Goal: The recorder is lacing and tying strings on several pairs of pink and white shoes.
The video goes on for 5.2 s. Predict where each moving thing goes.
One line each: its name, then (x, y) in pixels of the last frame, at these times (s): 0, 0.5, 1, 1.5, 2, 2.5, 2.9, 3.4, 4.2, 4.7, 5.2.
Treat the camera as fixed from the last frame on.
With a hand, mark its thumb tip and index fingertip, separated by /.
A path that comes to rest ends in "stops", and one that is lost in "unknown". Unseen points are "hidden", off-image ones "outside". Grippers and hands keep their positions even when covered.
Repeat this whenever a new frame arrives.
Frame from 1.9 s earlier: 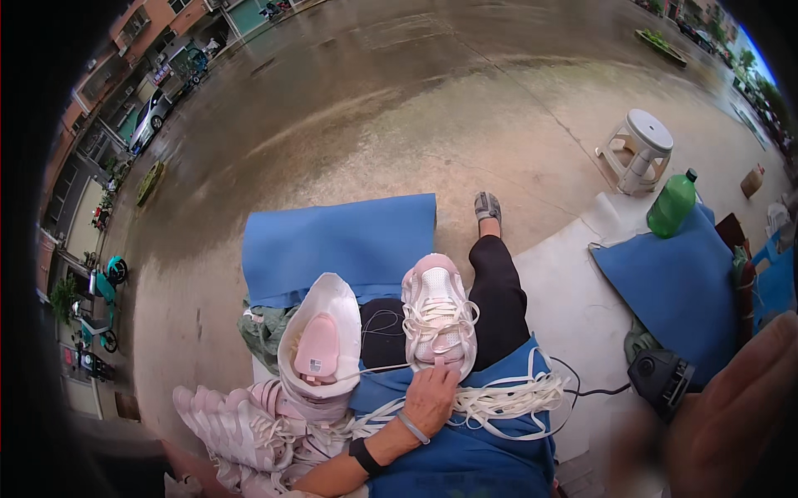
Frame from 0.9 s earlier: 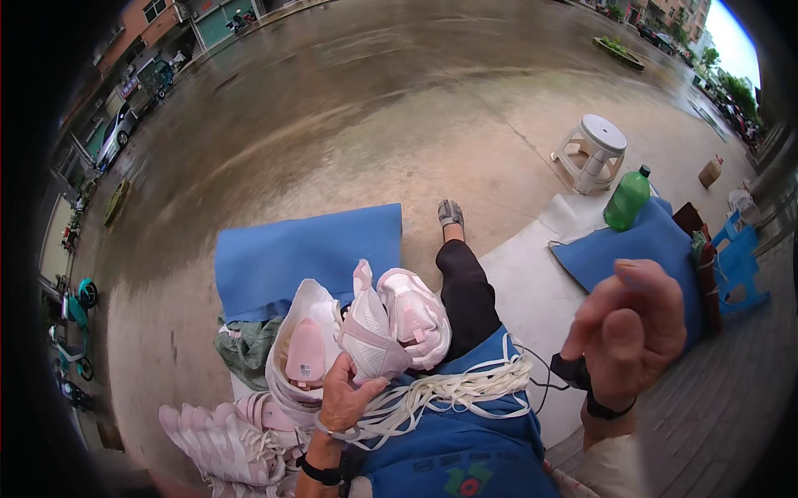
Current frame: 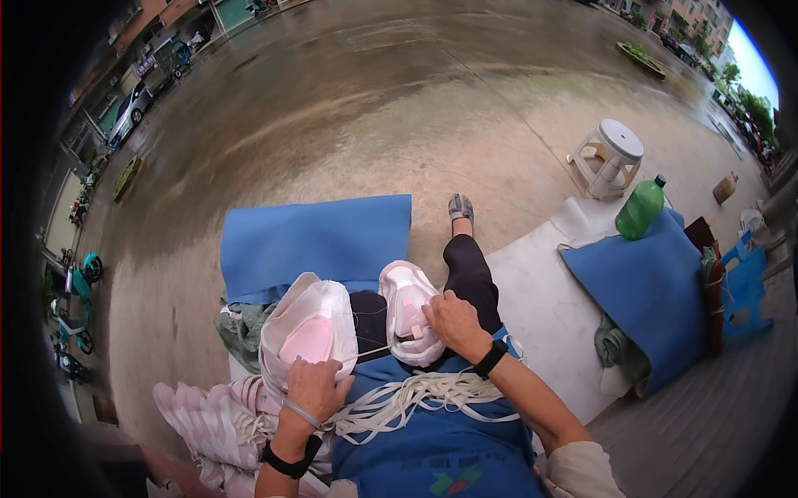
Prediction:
white flat shoelace: hidden hidden hidden hidden hidden hidden hidden (477, 342) (420, 358) (416, 350) (420, 347)
left hand: (350, 377)/(341, 374) (381, 329)/(371, 326) (399, 341)/(386, 337) (403, 338)/(391, 335) (428, 370)/(428, 336) (412, 359)/(410, 333) (398, 363)/(399, 360) (451, 351)/(451, 370) (167, 367)/(173, 361) (328, 362)/(333, 350) (348, 358)/(350, 344)
right hand: (421, 311)/(437, 308) (433, 328)/(434, 325) (432, 341)/(442, 328) (438, 334)/(440, 324) (442, 347)/(446, 334) (479, 349)/(477, 343) (485, 374)/(482, 370) (511, 341)/(509, 336) (655, 265)/(637, 263) (452, 352)/(456, 344) (476, 306)/(488, 306)

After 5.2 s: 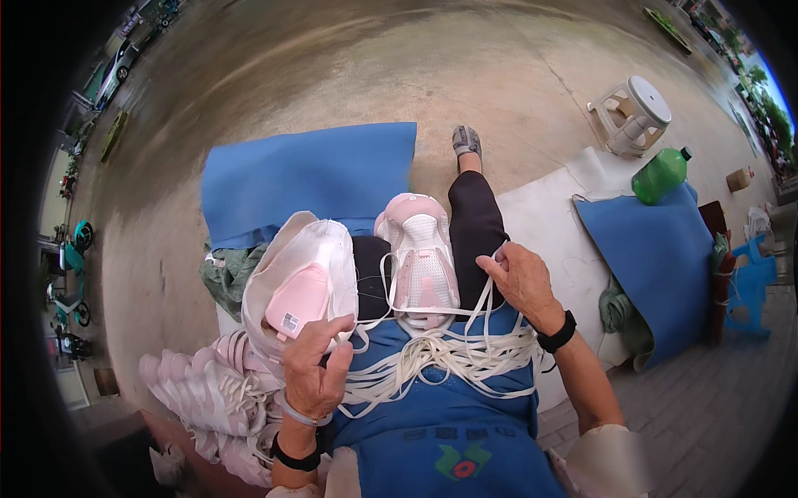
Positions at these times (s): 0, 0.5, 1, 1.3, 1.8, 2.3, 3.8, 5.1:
white flat shoelace: (424, 311) (424, 314) (432, 315) (433, 315) (431, 315) (428, 315) (425, 316) (411, 268)
left hand: (337, 332)/(340, 314) (364, 321)/(373, 315) (403, 274)/(402, 263) (413, 267)/(408, 258) (414, 262)/(409, 257) (414, 262)/(411, 258) (411, 262)/(406, 258) (385, 278)/(392, 282)
right hand: (489, 261)/(502, 261) (458, 264)/(454, 259) (445, 259)/(445, 258) (447, 263)/(448, 261) (441, 264)/(442, 258) (438, 263)/(438, 257) (433, 264)/(425, 252) (406, 278)/(394, 274)

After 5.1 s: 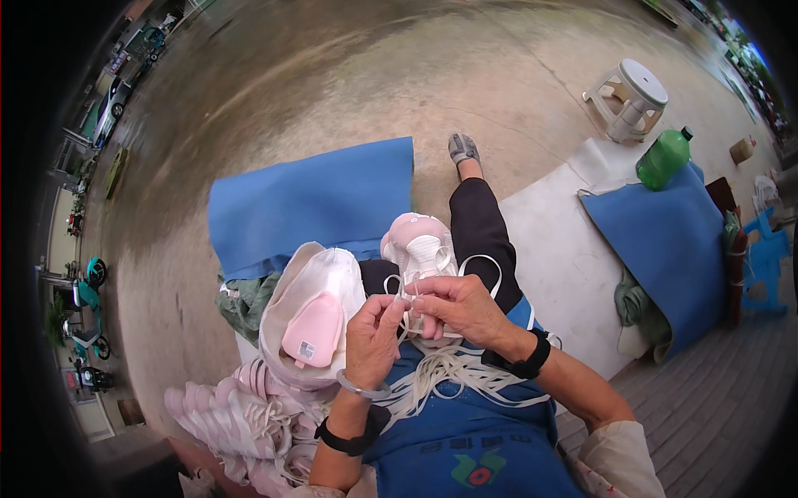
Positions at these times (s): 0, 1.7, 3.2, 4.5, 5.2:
white flat shoelace: (421, 289) (400, 321) (460, 298) (429, 273) (428, 275)
left hand: (396, 301)/(404, 303) (237, 392)/(263, 386) (137, 414)/(145, 403) (400, 281)/(397, 278) (406, 274)/(404, 277)
right hand: (416, 299)/(405, 296) (441, 300)/(439, 283) (765, 241)/(764, 229) (463, 278)/(462, 273) (456, 270)/(458, 269)

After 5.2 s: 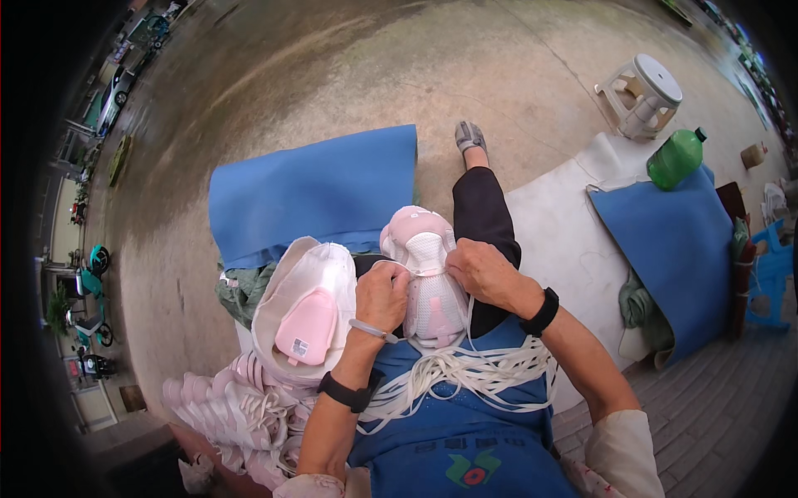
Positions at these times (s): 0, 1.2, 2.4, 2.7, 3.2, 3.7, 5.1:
left hand: (403, 271)/(402, 274) (412, 286)/(405, 270) (429, 287)/(418, 275) (439, 282)/(428, 282) (444, 291)/(435, 282) (425, 297)/(418, 285) (420, 273)/(417, 266)
right hand: (455, 268)/(458, 267) (451, 279)/(462, 265) (459, 287)/(456, 273) (461, 292)/(452, 275) (456, 293)/(449, 277) (449, 293)/(445, 282) (424, 279)/(438, 278)

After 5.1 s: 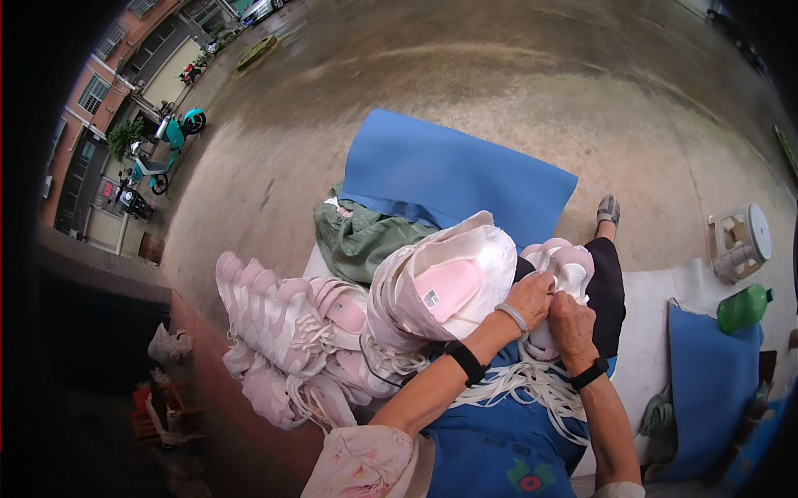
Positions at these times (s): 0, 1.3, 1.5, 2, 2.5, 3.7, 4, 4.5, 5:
white flat shoelace: (554, 286) (563, 311) (570, 330) (572, 329) (562, 300) (580, 312) (552, 327) (493, 302) (470, 313)
left hand: (549, 293)/(548, 288) (569, 415)/(560, 418) (555, 386)/(552, 403) (572, 344)/(575, 362) (545, 324)/(542, 336) (455, 419)/(448, 435) (416, 432)/(412, 450) (385, 293)/(413, 342) (341, 298)/(373, 350)
right hand: (549, 300)/(559, 305) (573, 335)/(556, 336) (589, 407)/(574, 418) (551, 447)/(542, 457) (550, 402)/(550, 397) (585, 321)/(591, 312) (540, 326)/(544, 304) (537, 316)/(542, 311) (533, 321)/(536, 315)

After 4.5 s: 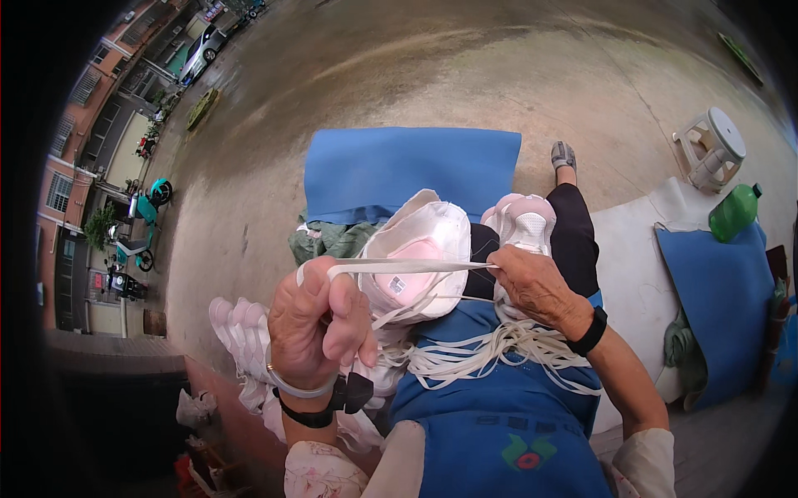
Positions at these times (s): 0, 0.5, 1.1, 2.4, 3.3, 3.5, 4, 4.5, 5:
white flat shoelace: (424, 265) (401, 281) (511, 284) (522, 253) (529, 268) (530, 273) (525, 268) (533, 247) (529, 250)
left hand: (292, 272)/(330, 311) (266, 288)/(304, 328) (408, 326)/(432, 321) (510, 289)/(495, 296) (543, 319)/(540, 327) (539, 323)/(533, 326) (518, 289)/(536, 301) (387, 293)/(398, 314) (186, 322)/(187, 310)
right hand: (494, 272)/(497, 266) (486, 277)/(487, 270) (451, 377)/(455, 366) (547, 247)/(548, 251) (537, 290)/(538, 302) (544, 277)/(542, 291) (525, 298)/(520, 314) (591, 267)/(586, 276) (602, 262)/(598, 270)

